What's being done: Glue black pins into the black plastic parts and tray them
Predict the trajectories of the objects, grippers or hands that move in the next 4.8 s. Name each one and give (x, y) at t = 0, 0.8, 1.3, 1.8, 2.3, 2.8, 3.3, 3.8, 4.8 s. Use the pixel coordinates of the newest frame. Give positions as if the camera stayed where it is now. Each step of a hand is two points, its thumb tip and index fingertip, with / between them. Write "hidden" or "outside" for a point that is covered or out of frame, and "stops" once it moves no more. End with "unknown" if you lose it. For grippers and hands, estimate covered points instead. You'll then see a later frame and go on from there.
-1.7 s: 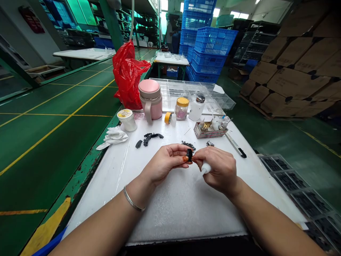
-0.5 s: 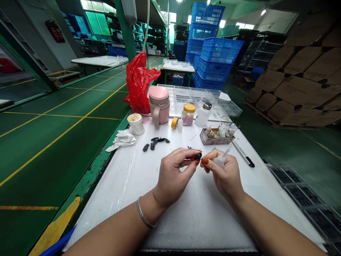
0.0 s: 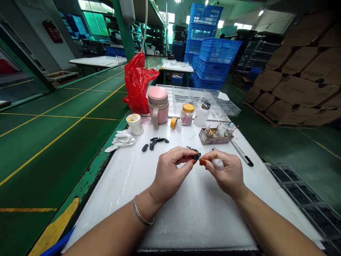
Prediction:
white glue bottle: (217, 164) (221, 169) (212, 170) (217, 158) (214, 159) (221, 154) (230, 152) stops
left hand: (197, 160)/(201, 156) (198, 162)/(194, 154) (200, 162)/(197, 156) (200, 164)/(199, 159) (200, 164)/(200, 158) (193, 158)/(192, 152) (192, 158)/(192, 154) stops
right hand: (201, 159)/(202, 163) (207, 162)/(206, 166) (202, 164)/(202, 168) (197, 163)/(204, 165) (197, 163)/(202, 166) (216, 149)/(210, 140) (217, 155)/(221, 150) (220, 151)/(220, 149) (221, 151)/(220, 149)

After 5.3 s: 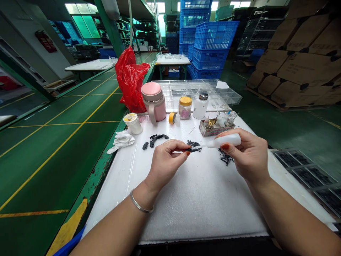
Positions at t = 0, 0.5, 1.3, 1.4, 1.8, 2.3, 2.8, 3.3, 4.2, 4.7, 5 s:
white glue bottle: (226, 141) (227, 141) (226, 142) (226, 142) (227, 142) (233, 137) (214, 147) (211, 153) (219, 152) (221, 141) (220, 147)
black plastic part: (194, 149) (194, 149) (194, 149) (194, 149) (194, 150) (194, 149) (193, 147) (196, 150) (204, 149) (207, 142) (206, 145)
left hand: (190, 153)/(192, 150) (190, 153)/(192, 149) (190, 152)/(192, 150) (190, 152)/(192, 150) (190, 153)/(192, 149) (190, 152)/(192, 149) (191, 150)/(187, 147) (195, 153)/(190, 151) (183, 143)/(181, 142) (188, 152)/(191, 148) (191, 149)/(192, 149)
right hand: (218, 142)/(218, 141) (218, 143)/(219, 141) (217, 143)/(218, 141) (217, 143)/(218, 140) (218, 143)/(219, 141) (229, 137)/(227, 136) (200, 152)/(203, 144) (191, 155)/(197, 161) (202, 150)/(207, 159) (206, 146)/(214, 152) (205, 147)/(215, 156)

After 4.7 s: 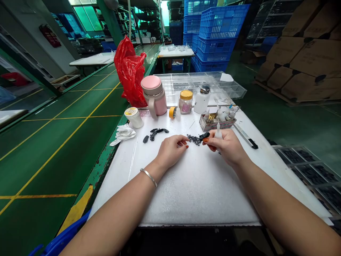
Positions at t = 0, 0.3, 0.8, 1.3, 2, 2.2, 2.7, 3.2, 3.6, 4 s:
white glue bottle: (218, 135) (217, 141) (217, 142) (217, 150) (216, 149) (214, 150) (213, 148) (213, 148) (214, 147) (215, 151)
black plastic part: (204, 136) (203, 139) (204, 139) (201, 145) (200, 146) (200, 146) (199, 146) (199, 146) (199, 147) (199, 156)
small black pin: hidden hidden hidden (191, 138) (189, 140) (190, 140) (192, 144) (193, 144) (194, 147) hidden
left hand: (186, 146)/(190, 142) (189, 143)/(191, 143) (189, 141)/(191, 143) (193, 138)/(189, 141) (191, 138)/(189, 141) (193, 141)/(192, 139) (194, 141)/(192, 142) (194, 142)/(192, 143) (196, 143)/(193, 145) (196, 156)/(195, 154)
right hand: (203, 139)/(211, 146) (202, 141)/(211, 150) (203, 141)/(210, 149) (203, 148)/(208, 155) (201, 148)/(210, 156) (201, 148)/(210, 156) (202, 148)/(212, 157) (201, 148)/(211, 157) (199, 150)/(208, 158) (200, 160)/(210, 165)

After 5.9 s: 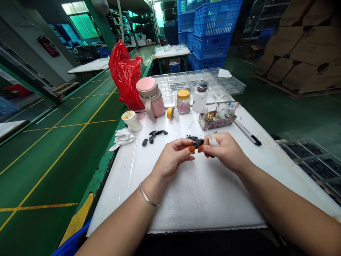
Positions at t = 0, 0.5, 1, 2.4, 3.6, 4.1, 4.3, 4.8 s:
white glue bottle: (213, 142) (212, 143) (211, 142) (210, 144) (210, 144) (213, 147) (213, 152) (212, 153)
left hand: (197, 147)/(196, 144) (194, 145)/(191, 143) (196, 147)/(194, 145) (194, 146)/(193, 145) (195, 147)/(193, 145) (189, 144)/(194, 145) (191, 145)/(193, 148) (193, 148)/(194, 150)

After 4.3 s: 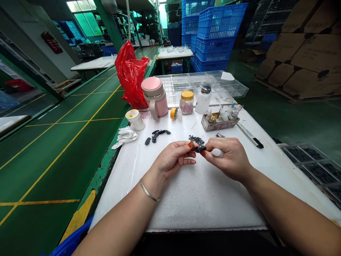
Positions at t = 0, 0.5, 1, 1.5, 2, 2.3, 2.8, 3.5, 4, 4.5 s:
white glue bottle: (217, 152) (216, 153) (216, 153) (218, 142) (213, 143) (214, 141) (213, 143) (221, 133) (210, 145) (299, 131)
black plastic part: (200, 149) (200, 149) (199, 149) (201, 143) (202, 145) (196, 140) (197, 141) (197, 139) (199, 154) (274, 130)
left hand: (196, 145)/(197, 148) (197, 147)/(198, 150) (198, 147)/(197, 151) (201, 147)/(200, 144) (203, 148)/(200, 148) (197, 144)/(196, 144) (198, 144)/(196, 143) unknown
right hand: (203, 152)/(208, 157) (203, 153)/(209, 159) (202, 151)/(206, 158) (200, 146)/(203, 151) (197, 149)/(198, 152) (197, 148)/(196, 146) (195, 148)/(199, 151) (205, 136)/(199, 137) (202, 155)/(194, 143) (279, 129)/(274, 120)

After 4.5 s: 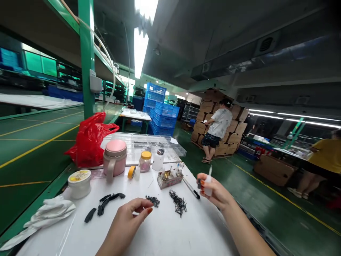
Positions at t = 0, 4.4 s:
white glue bottle: (208, 185) (165, 188)
left hand: (151, 205)/(152, 208) (99, 181)/(98, 178)
right hand: (200, 184)/(199, 178) (157, 193)/(155, 192)

